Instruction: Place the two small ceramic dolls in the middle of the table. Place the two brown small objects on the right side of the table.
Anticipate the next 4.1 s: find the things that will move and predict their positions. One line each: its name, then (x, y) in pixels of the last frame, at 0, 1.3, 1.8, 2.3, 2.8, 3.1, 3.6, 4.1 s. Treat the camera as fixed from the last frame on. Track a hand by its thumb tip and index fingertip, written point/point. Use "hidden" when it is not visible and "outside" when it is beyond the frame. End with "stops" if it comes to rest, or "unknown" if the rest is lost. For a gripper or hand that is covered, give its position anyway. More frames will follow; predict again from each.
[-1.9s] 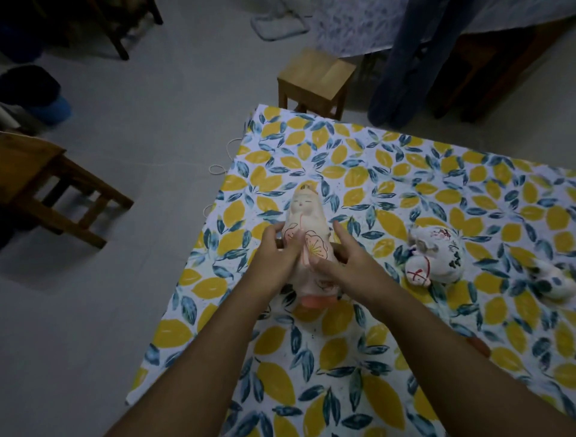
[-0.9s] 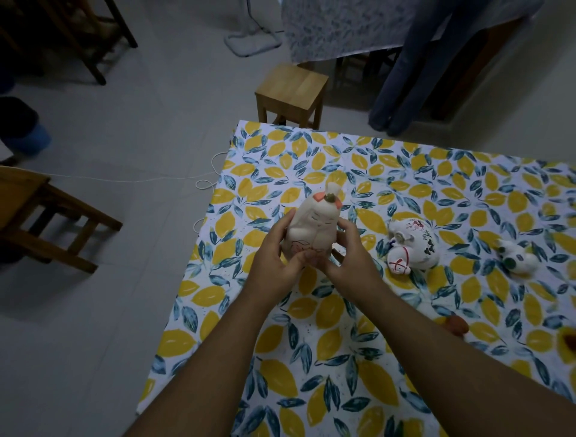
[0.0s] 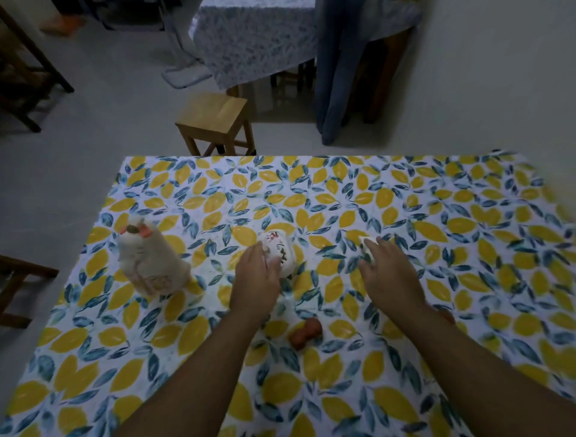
white ceramic cat with red and purple markings: (278, 252) (248, 262) stops
tiny white ceramic figurine: (368, 252) (296, 266) (303, 271) stops
small brown gourd-shaped object: (305, 333) (305, 333) (305, 333) (305, 333) (326, 321) (354, 283) (361, 272) (360, 271)
small brown gourd-shaped object: (445, 317) (445, 317) (445, 317) (445, 317) (428, 308) (393, 280) (387, 272) (391, 276)
left hand: (276, 255)/(263, 245) (250, 272)/(233, 248) (262, 273)/(226, 242) (319, 334)/(308, 297) (338, 332)/(330, 317) (371, 289)/(356, 272) (366, 280)/(361, 263) (367, 281)/(363, 267)
right hand: (361, 257)/(368, 240) (290, 273)/(297, 247) (283, 281)/(304, 250) (369, 321)/(383, 306) (418, 310)/(433, 301) (395, 290)/(396, 265) (390, 280)/(388, 260) (394, 287)/(390, 267)

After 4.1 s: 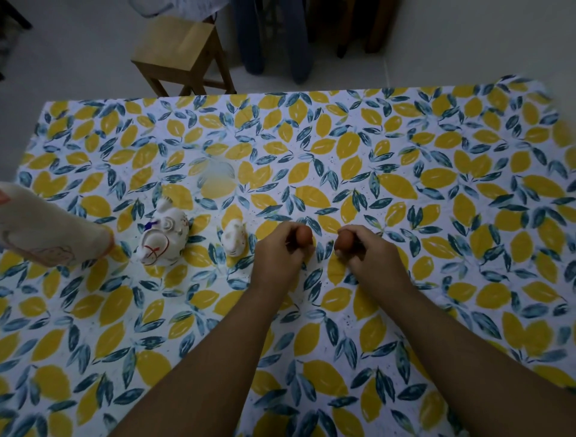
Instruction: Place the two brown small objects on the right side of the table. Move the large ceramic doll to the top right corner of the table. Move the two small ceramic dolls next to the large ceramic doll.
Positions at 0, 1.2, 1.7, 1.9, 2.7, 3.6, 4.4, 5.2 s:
large white ceramic doll: (49, 229) (49, 229) (39, 220) outside (472, 110) outside (569, 101) (569, 101)
white ceramic cat with red and purple markings: (162, 235) (162, 235) (162, 235) (162, 235) (162, 235) (162, 235) (162, 235) (173, 225)
left hand: (310, 247)/(305, 232) outside (7, 245)/outside outside (464, 58)/(495, 38) outside (430, 111)/(419, 97) (172, 241)/(158, 201)
right hand: (342, 253)/(339, 230) (28, 251)/(51, 196) outside/(2, 217) outside (453, 139)/(528, 83) (571, 106)/outside (447, 139)/(473, 117) (229, 255)/(225, 214)

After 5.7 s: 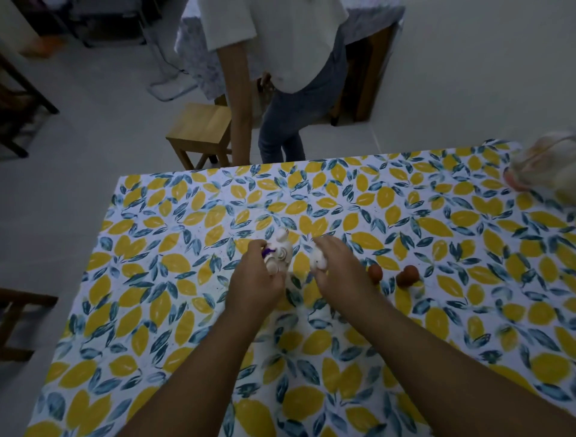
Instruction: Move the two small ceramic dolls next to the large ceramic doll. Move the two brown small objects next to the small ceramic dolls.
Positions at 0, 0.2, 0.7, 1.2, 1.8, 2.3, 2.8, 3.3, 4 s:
white ceramic cat with red and purple markings: (277, 254) (347, 218) (519, 209) (548, 206) stops
tiny white ceramic figurine: (319, 259) (395, 229) (538, 242) (547, 238) (556, 246) (561, 246) stops
small brown gourd-shaped object: (374, 274) (374, 274) hidden hidden hidden hidden (376, 278) (507, 273) outside
small brown gourd-shaped object: (407, 277) hidden hidden hidden hidden hidden (407, 279) (559, 297) outside
left hand: (283, 268)/(267, 242) (353, 232)/(342, 204) (524, 218)/(523, 196) (551, 215)/(542, 194) (545, 217)/(527, 192) (440, 238)/(422, 213) (382, 281)/(381, 258) (522, 284)/(522, 267) outside
right hand: (316, 266)/(316, 236) (386, 234)/(398, 209) (540, 239)/(553, 229) (545, 236)/(559, 227) (545, 245)/(566, 234) (465, 260)/(465, 233) (405, 283)/(394, 257) (545, 298)/(559, 285) outside

